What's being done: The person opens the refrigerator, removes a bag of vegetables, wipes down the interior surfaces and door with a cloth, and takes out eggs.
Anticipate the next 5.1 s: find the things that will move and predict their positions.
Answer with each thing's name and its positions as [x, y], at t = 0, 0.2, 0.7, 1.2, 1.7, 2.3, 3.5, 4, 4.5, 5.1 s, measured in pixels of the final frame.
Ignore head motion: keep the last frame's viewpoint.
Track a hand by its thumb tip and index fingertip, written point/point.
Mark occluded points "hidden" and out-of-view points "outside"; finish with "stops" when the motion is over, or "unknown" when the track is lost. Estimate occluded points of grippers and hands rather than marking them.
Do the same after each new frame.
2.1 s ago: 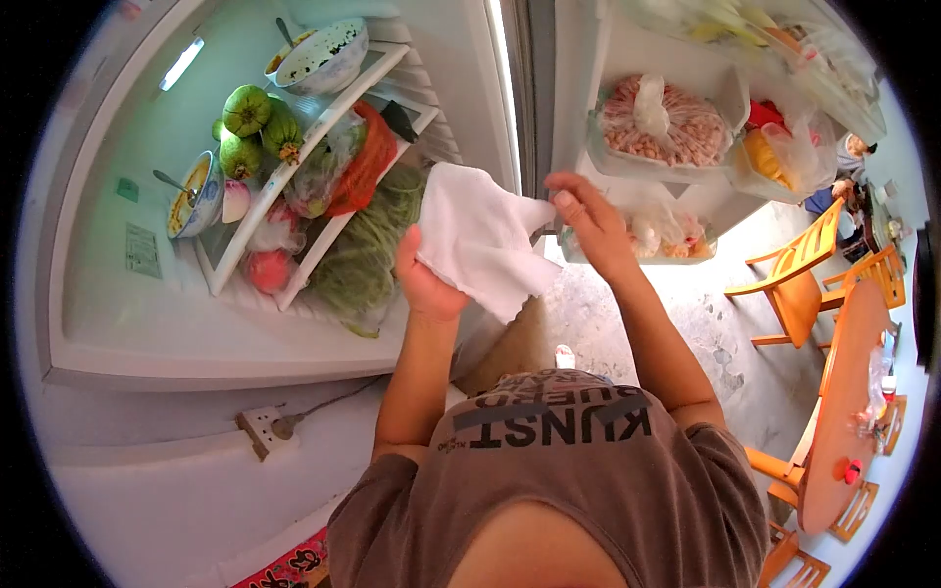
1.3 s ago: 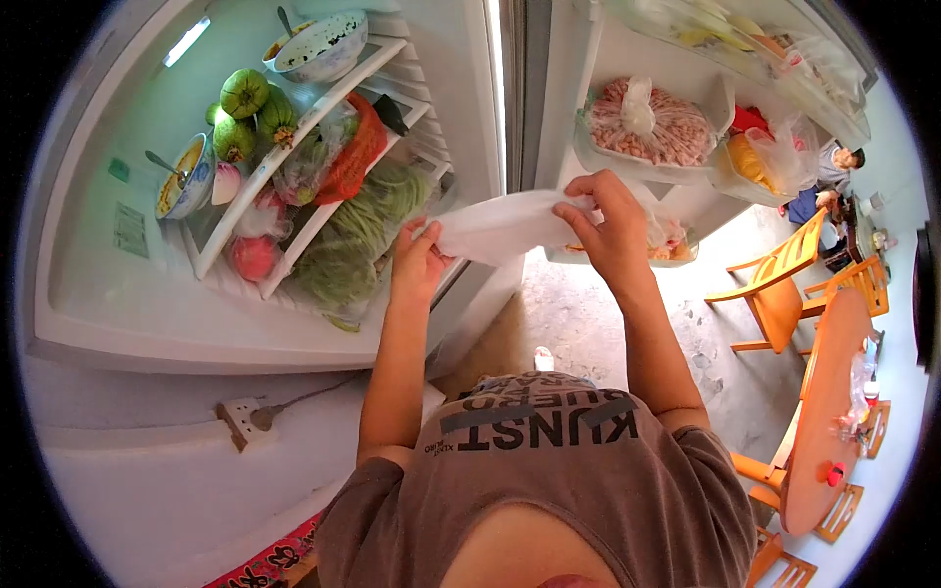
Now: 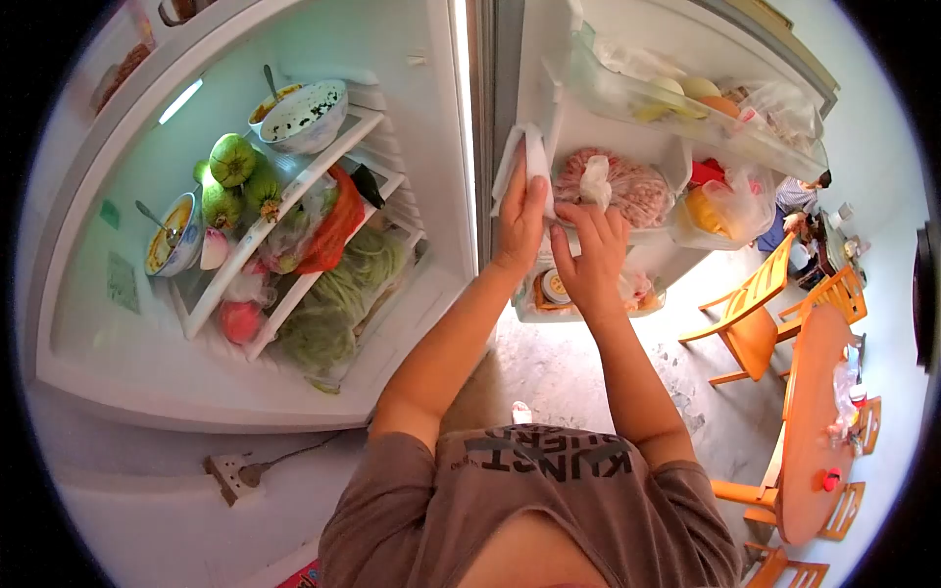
white cloth: [525, 165] [529, 108] [509, 182] [518, 132] [508, 255] [504, 254] [531, 331] [504, 256] [514, 268] [512, 268]
left hand: [533, 173]/[523, 146] [567, 134]/[539, 85] [536, 204]/[528, 168] [542, 164]/[537, 120] [523, 262]/[520, 230] [528, 260]/[523, 232] [523, 328]/[530, 317] [511, 255]/[506, 235] [504, 271]/[498, 262] [500, 270]/[497, 266]
right hand: [560, 225]/[563, 204] [559, 218]/[564, 195] [561, 225]/[562, 208] [559, 220]/[560, 207] [557, 217]/[558, 206] [561, 222]/[560, 209] [533, 330]/[536, 316] [527, 261]/[533, 245] [523, 270]/[527, 253] [516, 267]/[526, 244]

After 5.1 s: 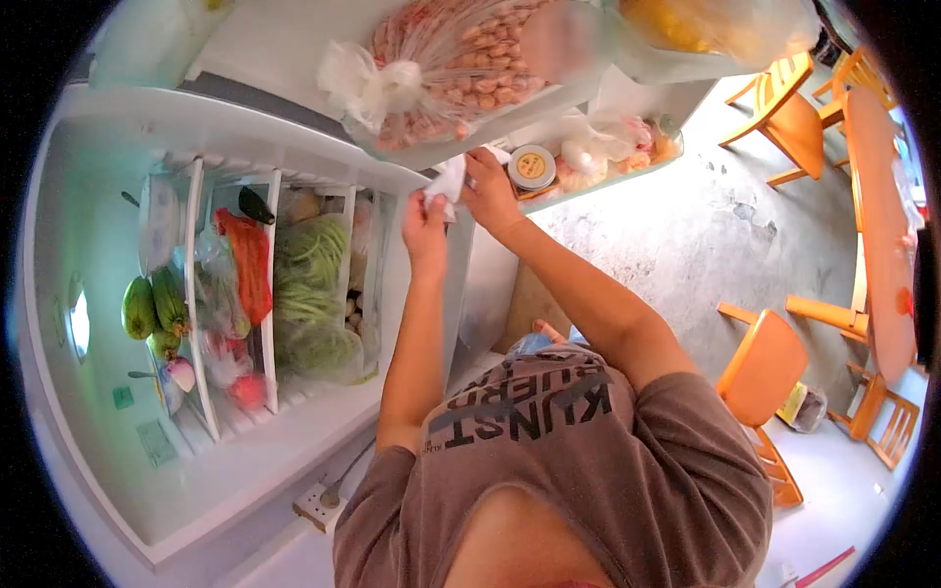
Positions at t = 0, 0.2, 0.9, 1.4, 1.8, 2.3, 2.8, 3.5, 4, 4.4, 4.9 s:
white cloth: [450, 181] [393, 176] [548, 193] [583, 92] [546, 106] [560, 33] [290, 30] outside [641, 33] [642, 47] [734, 74]
left hand: [438, 190]/[436, 185] [399, 174]/[391, 161] [430, 196]/[420, 175] [405, 160]/[403, 138] [407, 158]/[406, 136] [406, 167]/[410, 139] [411, 172]/[409, 140] [399, 181]/[399, 153] [381, 202]/[376, 188] [387, 225]/[368, 192] [390, 219]/[370, 185]
right hand: [452, 178]/[448, 146] [424, 164]/[412, 122] [551, 201]/[560, 164] [562, 113]/[559, 83] [531, 123]/[519, 101] [588, 2]/outside outside outside outside outside [820, 37]/outside

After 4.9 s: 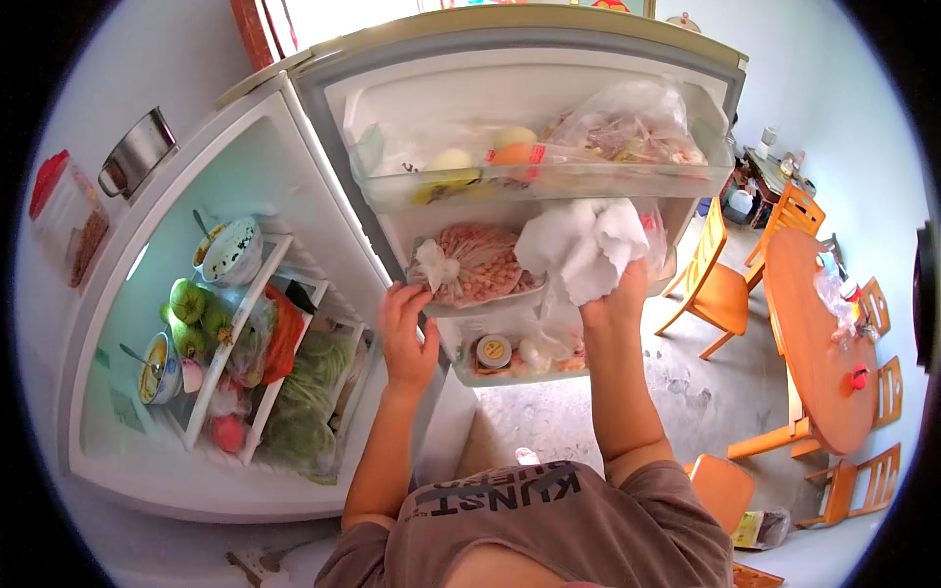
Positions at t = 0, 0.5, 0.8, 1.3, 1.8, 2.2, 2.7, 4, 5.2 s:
white cloth: [584, 247] [690, 257] [759, 153] [610, 52] [396, 73] [455, 65] [392, 85] [388, 459] [332, 436]
left hand: [429, 317]/[427, 293] [434, 228]/[439, 188] [435, 211]/[437, 164] [444, 203]/[441, 166] [437, 204]/[435, 171] [428, 215]/[420, 176] [416, 220]/[403, 181] [378, 459]/[374, 454] [318, 430]/[308, 426]
right hand: [616, 220]/[611, 199] [720, 247]/[724, 216] [771, 160]/[794, 126] [609, 41]/[606, 30] [377, 62]/[370, 56] [436, 60]/[438, 48] [370, 70]/[363, 62] [391, 442]/[384, 441] [350, 415]/[341, 409]

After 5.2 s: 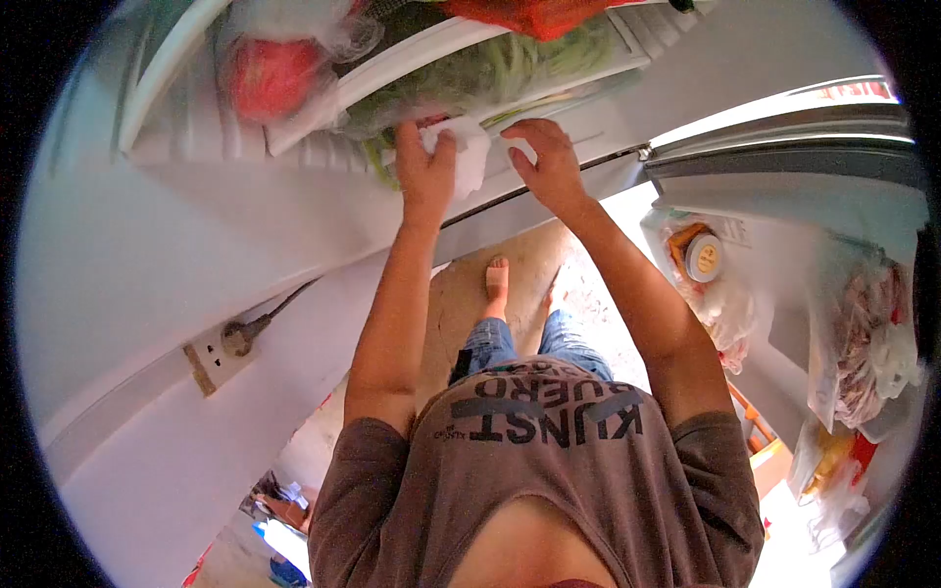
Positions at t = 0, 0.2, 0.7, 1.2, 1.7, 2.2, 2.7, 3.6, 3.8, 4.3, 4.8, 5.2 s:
white cloth: [462, 154] [462, 169] [462, 227] [484, 239] [497, 277] stops
clear crisper drawer: [493, 115] [470, 129] [480, 134] [502, 160] [525, 184] [533, 178] [517, 188] stops
clear plastic bag of mixed produce: hidden hidden hidden [563, 155] [563, 155] [567, 131] [558, 126] [547, 135] [550, 133] [550, 138] [569, 135] [554, 131]
left hand: [446, 131]/[434, 112] [449, 157]/[439, 142] [449, 172]/[452, 146] [462, 199]/[464, 181] [483, 236]/[488, 220] [482, 234]/[489, 216] [481, 238]/[487, 217] [481, 240]/[487, 218] [481, 240]/[486, 218] [483, 241]/[488, 216] [482, 246]/[487, 218] [477, 246]/[486, 219]
right hand: [515, 147]/[509, 126] [520, 142]/[507, 118] [529, 122]/[511, 101] [544, 157]/[530, 135] [564, 192]/[549, 172] [585, 130]/[583, 117] [623, 56]/[621, 54] [549, 112]/[536, 95] [571, 102]/[563, 87] [575, 124]/[563, 105] [504, 154]/[485, 144] [509, 90]/[509, 66]

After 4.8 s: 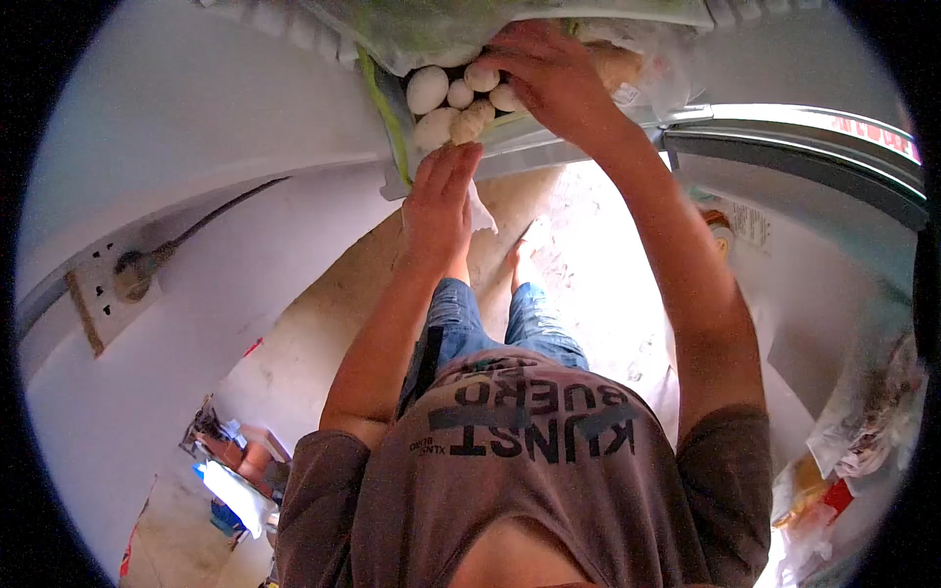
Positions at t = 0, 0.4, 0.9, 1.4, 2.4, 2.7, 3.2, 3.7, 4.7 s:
white cloth: [479, 213] [479, 213] [471, 206] [472, 214] [475, 212] [477, 207] [473, 212] [478, 230] [478, 350]
clear plastic bag of mixed produce: [610, 66] [577, 66] [587, 64] [598, 61] stops
large speckled egg: [481, 76] [481, 76] [475, 78] [470, 80] [486, 70] [484, 72] [488, 87] [528, 157] [629, 401]
left hand: [464, 179]/[479, 144] [458, 179]/[476, 146] [442, 192]/[470, 159] [452, 201]/[473, 180] [462, 195]/[475, 181] [460, 194]/[476, 183] [456, 198]/[475, 184] [446, 207]/[468, 189] [467, 319]/[501, 314]
right hand: [519, 69]/[499, 50] [536, 8]/outside [520, 53]/[505, 40] [481, 79]/[464, 60] [502, 67]/[485, 42] [499, 74]/[479, 48] [513, 83]/[481, 58] [568, 155]/[507, 121] [633, 412]/[639, 391]

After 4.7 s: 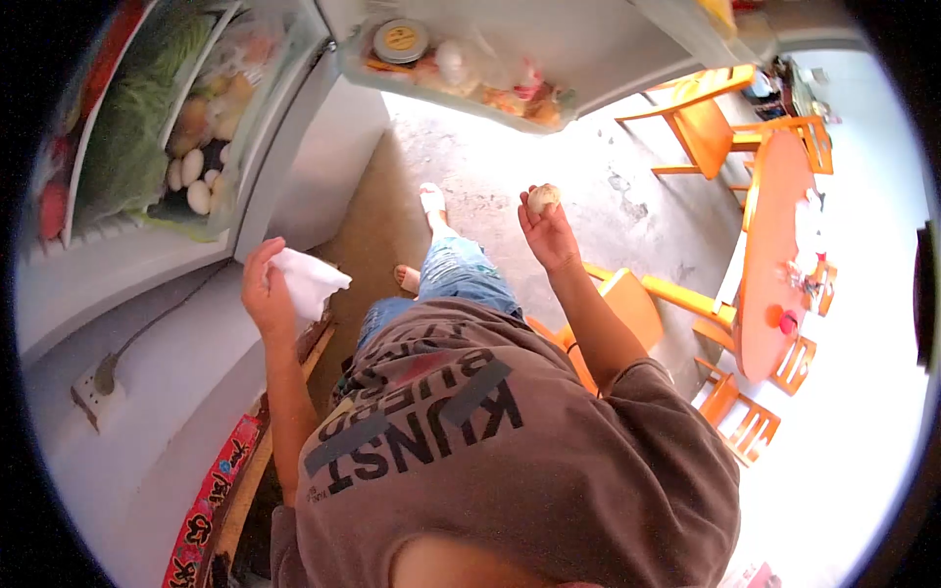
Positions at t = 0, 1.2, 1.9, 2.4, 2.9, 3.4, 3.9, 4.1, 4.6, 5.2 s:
white cloth: [307, 281] [291, 276] [235, 230] [239, 231] stops
large speckled egg: [544, 198] [472, 161] [204, 163] stops
brown-stained egg: [216, 189] [216, 189] [216, 189] [216, 189] [209, 159] [213, 163] hidden hidden hidden [206, 167]
left hand: [273, 267]/[279, 241] [259, 257]/[261, 234] [219, 237]/[209, 216] [227, 237]/[219, 218] stops
right hand: [552, 200]/[542, 182] [480, 164]/[462, 144] [206, 163]/[188, 156] [213, 170]/[200, 174] [213, 159]/[195, 159] [220, 164]/[203, 167] [208, 180]/[202, 181] [202, 183]/[195, 182] [201, 185]/[193, 181] [192, 164]/[200, 154]

